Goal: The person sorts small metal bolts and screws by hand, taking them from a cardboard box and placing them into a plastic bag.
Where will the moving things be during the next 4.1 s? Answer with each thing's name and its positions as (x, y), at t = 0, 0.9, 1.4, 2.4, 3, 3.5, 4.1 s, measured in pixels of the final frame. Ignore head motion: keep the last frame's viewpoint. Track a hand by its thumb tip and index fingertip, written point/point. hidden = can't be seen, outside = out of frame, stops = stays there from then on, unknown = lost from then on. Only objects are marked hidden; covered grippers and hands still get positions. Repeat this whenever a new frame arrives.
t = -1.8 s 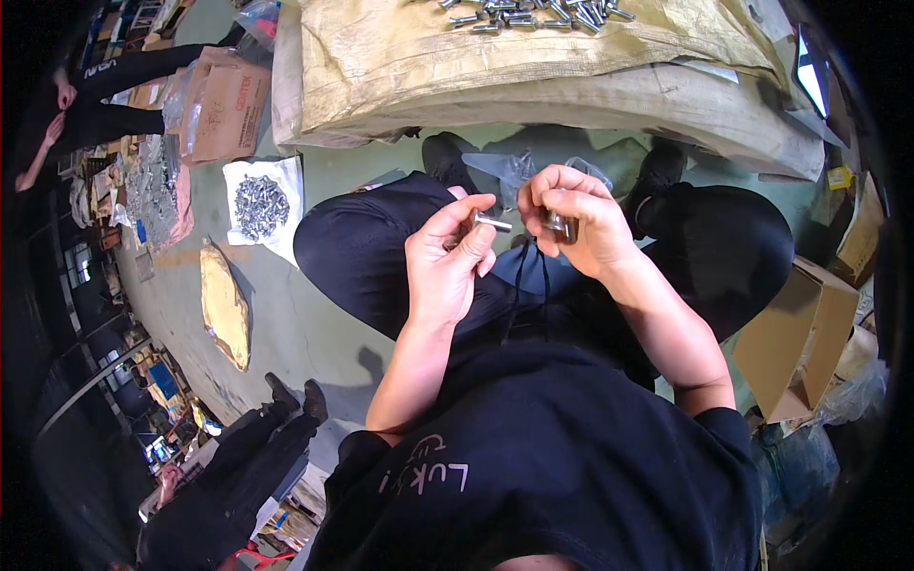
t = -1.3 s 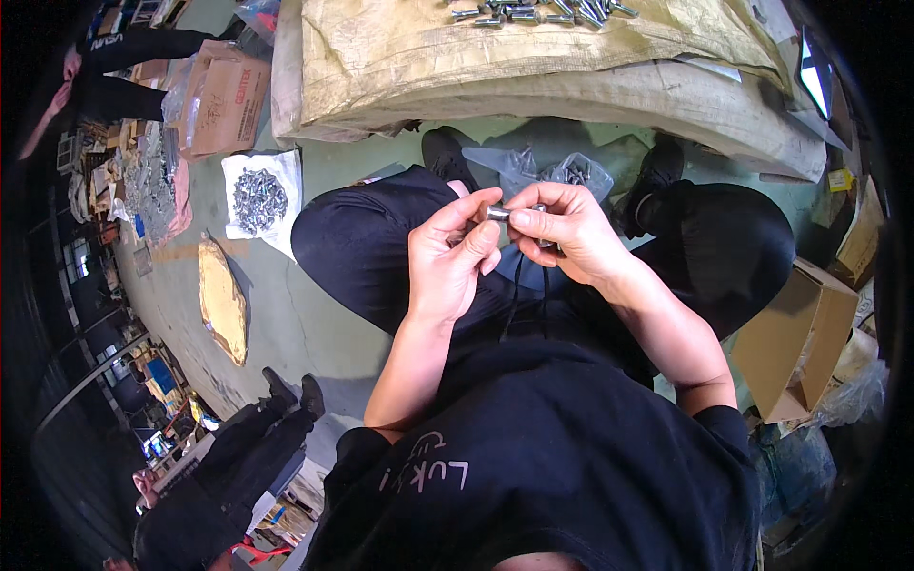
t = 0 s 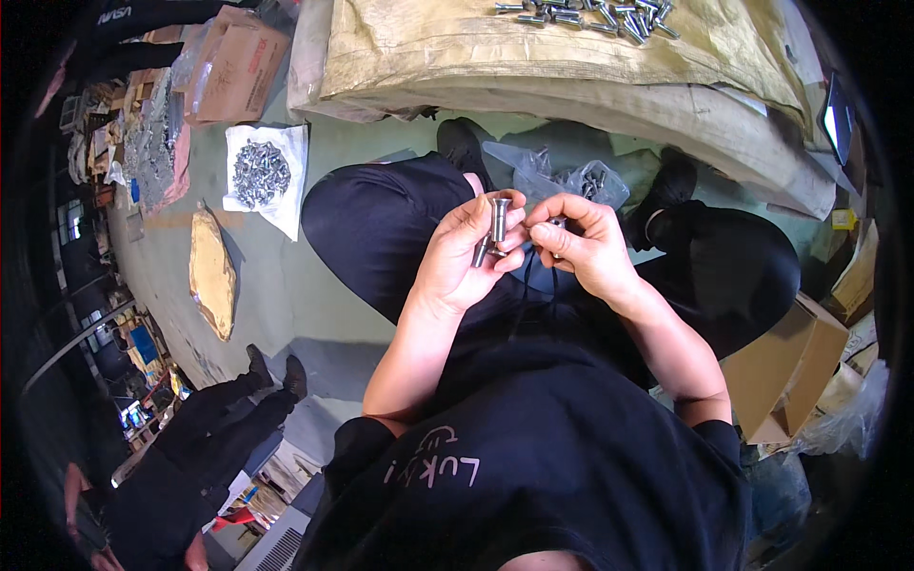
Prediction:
handful of silver bolts: (558, 228) (561, 218) (567, 214) (559, 220) (572, 214) (581, 231) (587, 215)
silver flat-head bolt: (498, 218) (522, 227) (495, 228) (506, 210) (528, 214) (288, 207) hidden
left hand: (479, 198)/(517, 199) (513, 210)/(519, 191) (494, 218)/(505, 188) (515, 217)/(502, 192) (522, 222)/(518, 214) (272, 218)/(293, 214) (337, 222)/(337, 221)
right hand: (535, 230)/(531, 226) (532, 231)/(530, 210) (535, 228)/(543, 204) (526, 234)/(537, 210) (544, 215)/(536, 205) (584, 190)/(568, 202) (582, 183)/(575, 189)

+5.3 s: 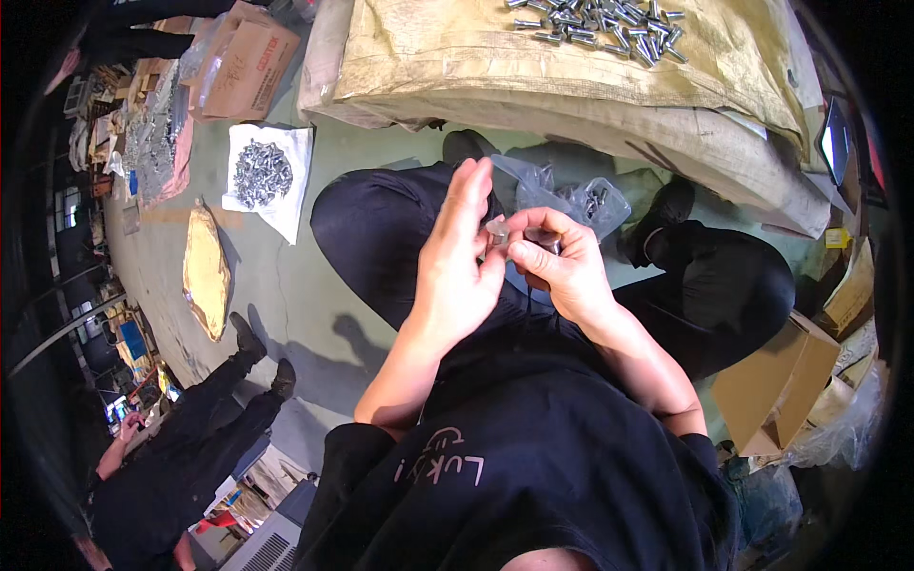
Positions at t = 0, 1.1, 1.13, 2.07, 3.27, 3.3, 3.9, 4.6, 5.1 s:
handful of silver bolts: (537, 240) (503, 245) (504, 245) (506, 267) (309, 295) (307, 296) (382, 246) (329, 248) hidden
silver flat-head bolt: hidden hidden hidden (514, 232) (276, 257) (273, 260) (361, 227) hidden hidden
left hand: (503, 245)/(479, 164) (481, 207)/(521, 195) (482, 208)/(519, 195) (484, 210)/(515, 208) (273, 260)/(284, 259) (264, 264)/(273, 264) (357, 229)/(365, 231) (345, 221)/(333, 208) (349, 220)/(338, 200)
right hand: (512, 243)/(509, 226) (569, 222)/(580, 184) (566, 227)/(577, 188) (528, 247)/(538, 216) (309, 453)/(267, 446) (253, 494)/(224, 488) (220, 391)/(197, 418) (216, 405)/(189, 436) (249, 474)/(209, 509)

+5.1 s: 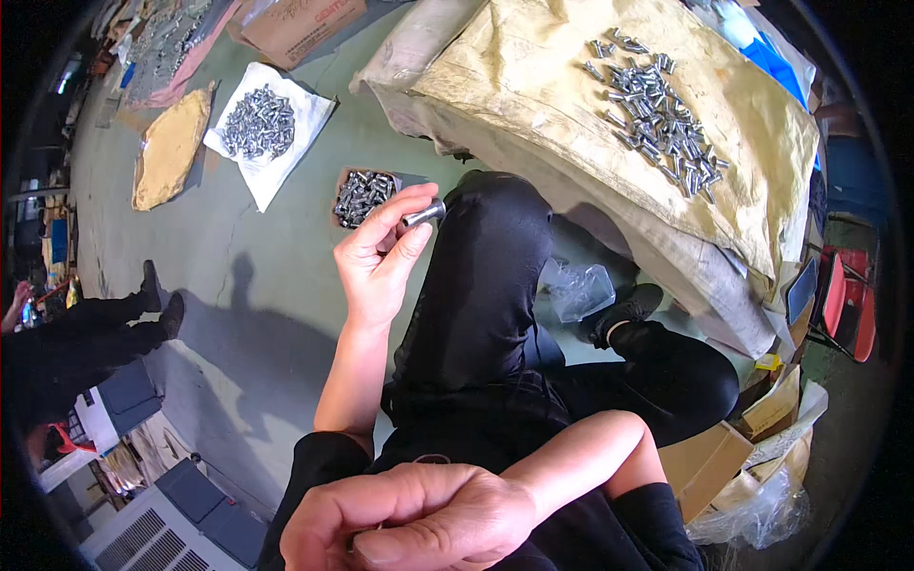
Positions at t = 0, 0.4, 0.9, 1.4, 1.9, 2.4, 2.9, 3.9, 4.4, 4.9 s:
handful of silver bolts: hidden hidden hidden (352, 234) (461, 287) (547, 309) (537, 303) (530, 307) (526, 310) (524, 315)
silver flat-head bolt: (424, 214) (474, 223) (456, 216) hidden hidden hidden hidden hidden hidden hidden
silver flat-head bolt: hidden hidden hidden (585, 330) (584, 309) (578, 312) (575, 308) (574, 300) (574, 306) (574, 310)
left hand: (427, 226)/(425, 200) (468, 232)/(478, 176) (439, 214)/(453, 182) (348, 210)/(345, 207) (507, 287)/(512, 264) (572, 321)/(582, 301) (567, 306)/(576, 289) (556, 298)/(563, 272) (556, 308)/(565, 282) (553, 316)/(563, 290)
right hand: (381, 545)/outside outside (523, 566)/outside (616, 317)/(599, 290) (646, 281)/(581, 265) (640, 286)/(570, 273) (586, 323)/(579, 276) (583, 321)/(585, 299) (584, 324)/(586, 298) (593, 322)/(592, 300)

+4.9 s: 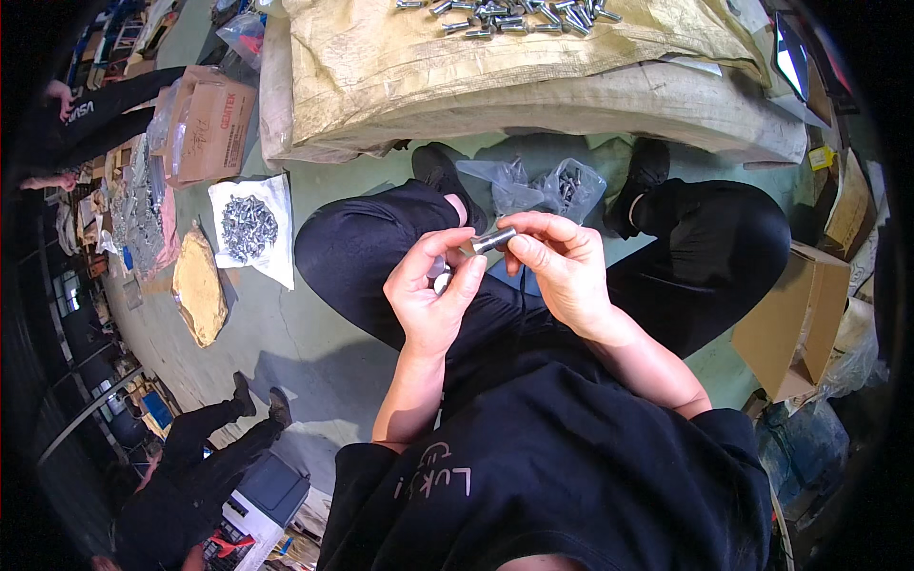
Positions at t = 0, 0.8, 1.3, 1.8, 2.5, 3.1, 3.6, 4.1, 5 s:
handful of silver bolts: (441, 277) (453, 278) (459, 279) (449, 280) (452, 294) (457, 256) (434, 270) (439, 275) (298, 302)
silver flat-head bolt: (491, 241) (515, 239) (500, 239) (493, 238) (492, 243) (522, 270) (537, 256) (543, 250) hidden
silver flat-head bolt: hidden hidden hidden hidden hidden (475, 256) (486, 246) (488, 247) (281, 262)
left hand: (478, 259)/(465, 231) (467, 243)/(477, 232) (499, 258)/(490, 240) (478, 255)/(482, 238) (484, 262)/(475, 236) (429, 235)/(443, 207) (458, 247)/(463, 227) (480, 264)/(468, 228) (268, 279)/(274, 259)
right hand: (517, 242)/(505, 219) (533, 223)/(515, 210) (526, 226)/(505, 213) (522, 237)/(502, 221) (520, 242)/(505, 223) (481, 280)/(494, 270) (495, 264)/(498, 246) (503, 256)/(500, 235) (534, 234)/(523, 215)

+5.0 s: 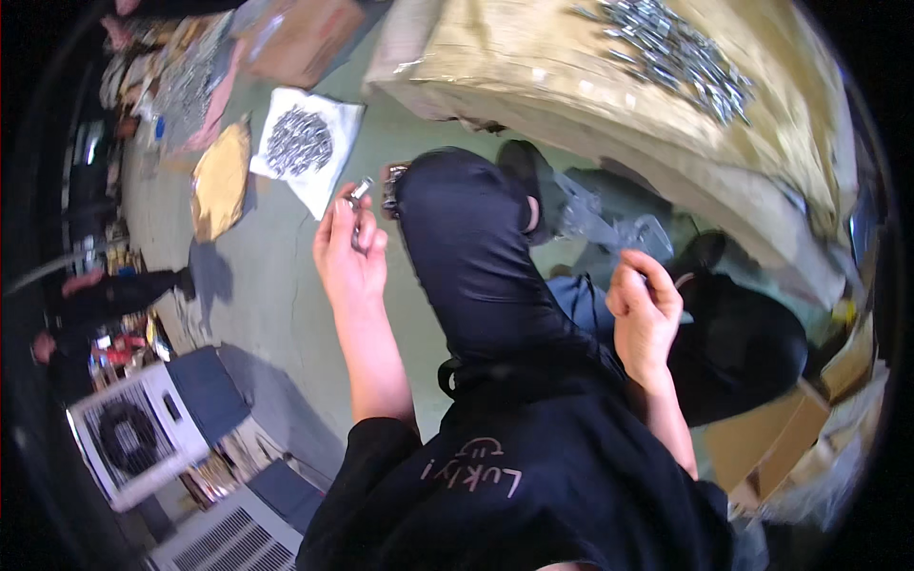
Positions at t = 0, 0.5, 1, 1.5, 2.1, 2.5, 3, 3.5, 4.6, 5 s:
handful of silver bolts: (358, 240) (380, 232) hidden hidden hidden hidden hidden (625, 288) (623, 283) (613, 292)
silver flat-head bolt: hidden hidden hidden (585, 248) (587, 257) (584, 256) (586, 260) (585, 262) (624, 280) hidden
silver flat-head bolt: hidden hidden hidden hidden hidden hidden hidden hidden (534, 283) (551, 259)
left hand: (337, 203)/(350, 185) (370, 213)/(374, 207) (544, 254)/(548, 226) (561, 257)/(552, 212) (569, 260)/(572, 234) (568, 265)/(572, 233) (569, 270)/(571, 237) (560, 263)/(566, 232) (525, 222)/(568, 217) (527, 224)/(562, 211)
right hand: (628, 273)/(625, 252) (613, 251)/(603, 241) (555, 285)/(547, 288) (592, 262)/(592, 240) (593, 275)/(599, 255) (593, 276)/(597, 254) (597, 275)/(599, 250) (597, 282)/(606, 260) (641, 259)/(630, 257) (577, 280)/(582, 272)

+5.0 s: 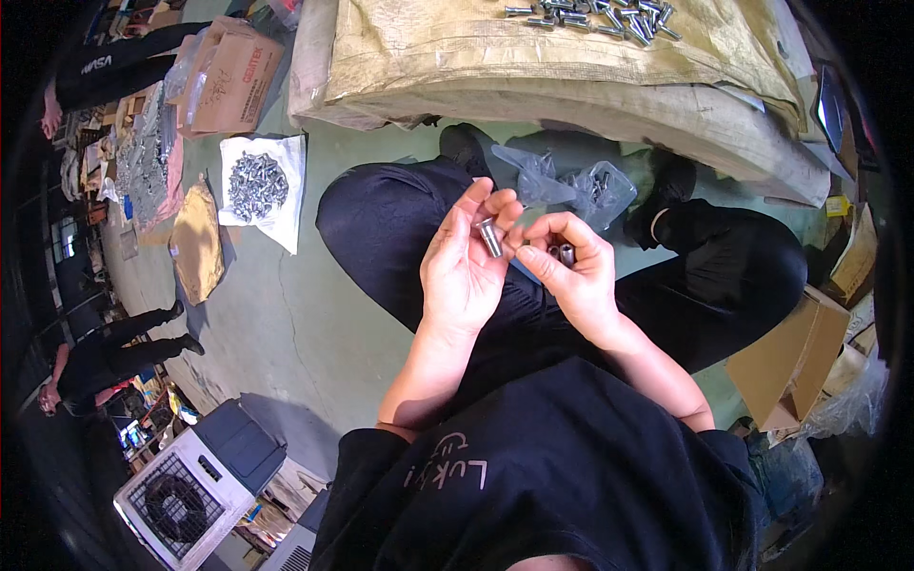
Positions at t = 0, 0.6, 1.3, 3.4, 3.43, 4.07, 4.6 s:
handful of silver bolts: (564, 254) (564, 251) (570, 257) (563, 269) (563, 272) (565, 262) (607, 210)
silver flat-head bolt: (490, 237) (512, 228) (513, 238) (489, 237) (485, 236) (488, 216) hidden
left hand: (455, 209)/(490, 185) (479, 223)/(489, 197) (496, 254)/(494, 211) (469, 229)/(468, 180) (463, 225)/(466, 177) (481, 217)/(474, 160) (585, 184)/(564, 154)
right hand: (520, 252)/(526, 242) (522, 245)/(523, 226) (528, 255)/(530, 230) (520, 271)/(521, 241) (520, 273)/(521, 244) (566, 227)/(538, 216) (608, 193)/(607, 187)

